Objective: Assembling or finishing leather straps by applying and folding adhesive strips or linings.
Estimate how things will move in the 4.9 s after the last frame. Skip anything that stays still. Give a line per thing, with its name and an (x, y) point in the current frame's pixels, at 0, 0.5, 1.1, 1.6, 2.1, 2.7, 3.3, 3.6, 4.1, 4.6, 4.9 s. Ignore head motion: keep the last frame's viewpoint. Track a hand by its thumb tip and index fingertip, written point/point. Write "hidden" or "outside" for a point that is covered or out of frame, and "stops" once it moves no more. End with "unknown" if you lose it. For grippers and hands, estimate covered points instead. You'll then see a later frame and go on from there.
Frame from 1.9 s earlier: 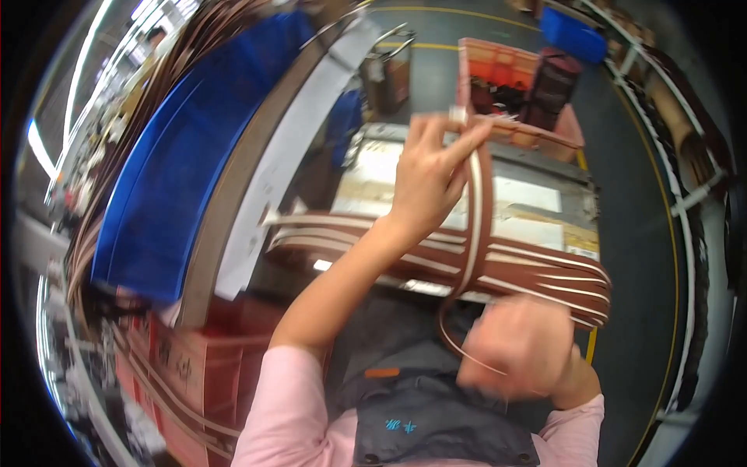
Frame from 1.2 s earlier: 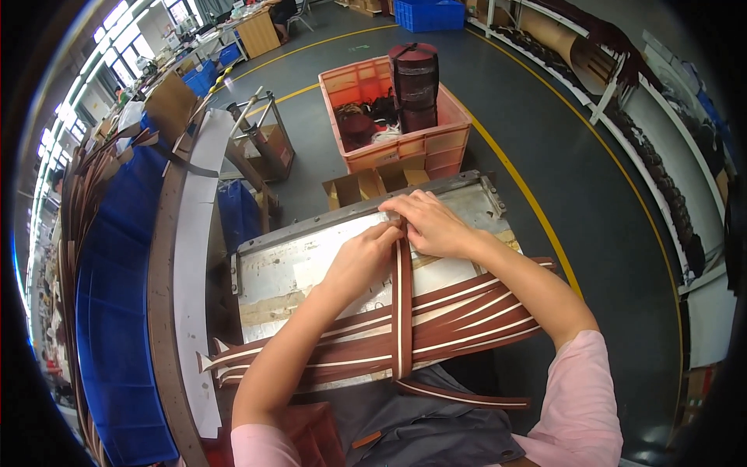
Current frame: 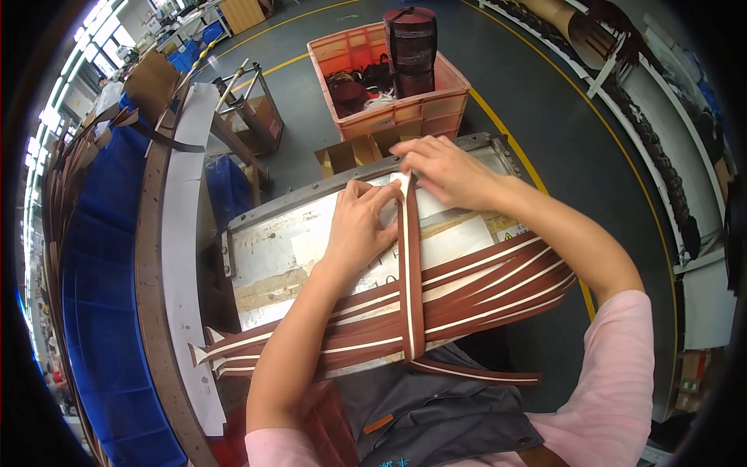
brown leather strap with white stripe: (412, 304) (424, 300) (435, 299) (431, 292) (432, 292) (428, 292) (429, 294) (425, 294) (452, 340) (438, 391) (424, 396)
left hand: (396, 221)/(399, 191) (397, 215)/(401, 194) (395, 210)/(400, 191) (395, 212)/(401, 187) (395, 212)/(403, 187) (392, 212)/(402, 185) (390, 216)/(402, 187) (395, 201)/(411, 175) (400, 173)/(406, 171) (366, 327)/(366, 319) (376, 360)/(377, 358)
right hand: (421, 176)/(407, 170) (426, 212)/(412, 192) (427, 201)/(412, 186) (427, 200)/(414, 185) (427, 200)/(416, 184) (428, 197)/(415, 182) (431, 199)/(417, 186) (436, 161)/(435, 153) (441, 195)/(441, 187) (401, 303)/(402, 297) (393, 360)/(402, 352)

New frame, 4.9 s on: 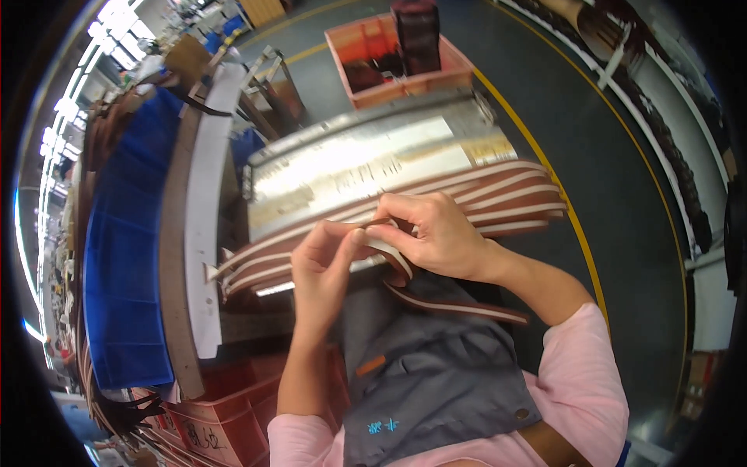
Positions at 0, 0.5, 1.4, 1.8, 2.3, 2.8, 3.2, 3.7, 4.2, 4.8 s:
brown leather strap with white stripe: (402, 278) (390, 290) hidden hidden hidden hidden hidden hidden hidden hidden
bundle of striped brown straps: (368, 217) (368, 217) (368, 217) (339, 238) (321, 281) (244, 424) hidden outside (221, 466) outside
left hand: (359, 233)/(360, 235) (339, 259)/(343, 250) (276, 308)/(274, 304) (373, 255)/(399, 241) (390, 273)/(406, 258) outside/(210, 426) unknown
right hand: (373, 231)/(381, 225) (369, 316)/(371, 294) (546, 182)/(539, 145) (474, 238)/(425, 190) (463, 324)/(410, 276) (456, 391)/(421, 384) outside outside outside (226, 386)/(205, 371)

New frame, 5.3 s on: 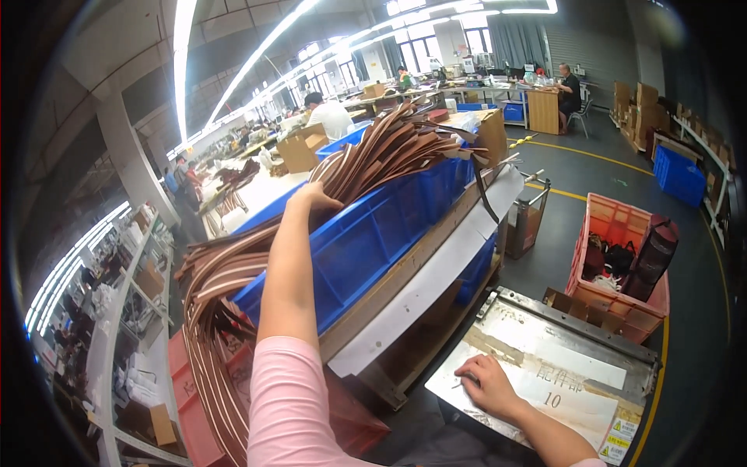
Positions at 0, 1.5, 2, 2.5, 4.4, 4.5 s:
loose bunch of brown straps: (344, 177) (326, 91) (642, 231) hidden (506, 450) (496, 460)
left hand: (339, 205)/(321, 189) (269, 95)/(263, 85) (627, 132)/(624, 102) unknown
right hand: (466, 380)/(462, 376) (464, 374)/(461, 374) (638, 303)/(561, 231) unknown

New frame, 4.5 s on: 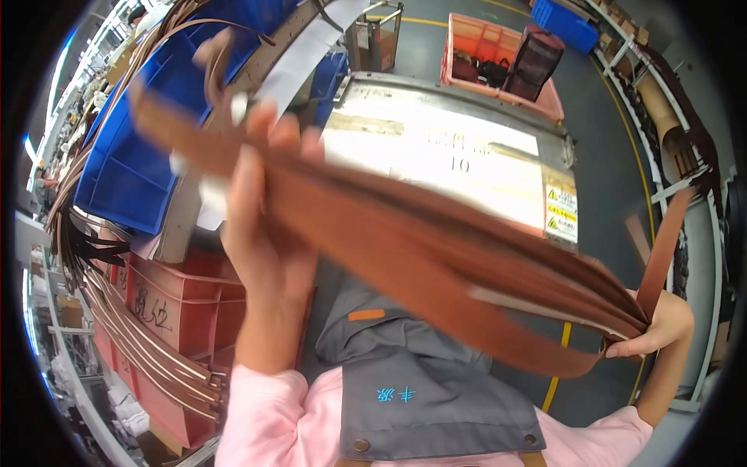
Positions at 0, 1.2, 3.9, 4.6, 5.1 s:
loose bunch of brown straps: (420, 245) (398, 292) (409, 296) stops
brown leather strap with white stripe: hidden hidden (438, 210) (444, 206) (464, 200)
left hand: (230, 163)/(251, 115) (447, 264)/(439, 380) (418, 139)/(431, 105) (450, 137)/(462, 121) (461, 134)/(478, 117)
right hand: (598, 357)/(591, 328) (489, 302)/(488, 295) (442, 160)/(404, 172) (484, 126)/(480, 115) (486, 139)/(485, 115)

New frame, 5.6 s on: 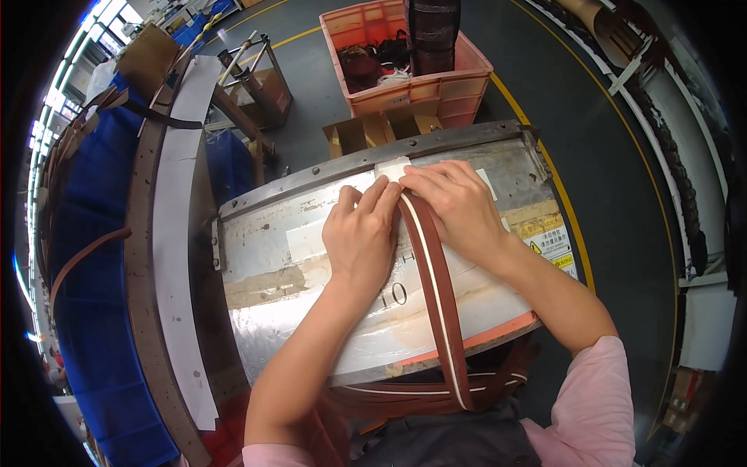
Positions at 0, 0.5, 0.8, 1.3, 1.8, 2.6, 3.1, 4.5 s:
brown leather strap with white stripe: (441, 304) (442, 291) (459, 279) (459, 280) (462, 277) (447, 294) (479, 299) (403, 316)
left hand: (389, 214)/(395, 184) (384, 216)/(395, 184) (389, 217)/(399, 185) (390, 214)/(396, 183) (388, 214)/(396, 182) (387, 230)/(404, 194) (376, 197)/(381, 198) (231, 362)/(246, 351)
right hand: (418, 204)/(407, 179) (419, 204)/(410, 178) (419, 206)/(409, 181) (421, 203)/(411, 180) (416, 204)/(409, 182) (427, 191)/(428, 181) (407, 202)/(408, 197) (599, 255)/(592, 214)

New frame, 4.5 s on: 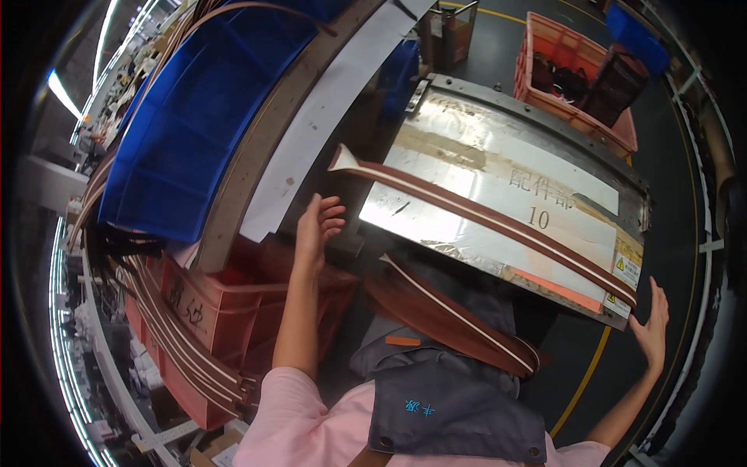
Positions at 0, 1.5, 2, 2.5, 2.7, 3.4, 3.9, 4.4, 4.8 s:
brown leather strap with white stripe: hidden (598, 232) (526, 264) (553, 267) (551, 267) (570, 264) (574, 255) stops
left hand: (321, 198)/(337, 201) (551, 176)/(604, 135) (550, 180)/(556, 168) (552, 195)/(571, 180) (555, 188)/(572, 176) (566, 175)/(576, 162) (557, 179)/(578, 164) stops
right hand: (639, 317)/(651, 283) (588, 280)/(562, 284) (553, 268)/(540, 280) (582, 188)/(578, 167) (577, 189)/(578, 174) (584, 185)/(588, 166) stops

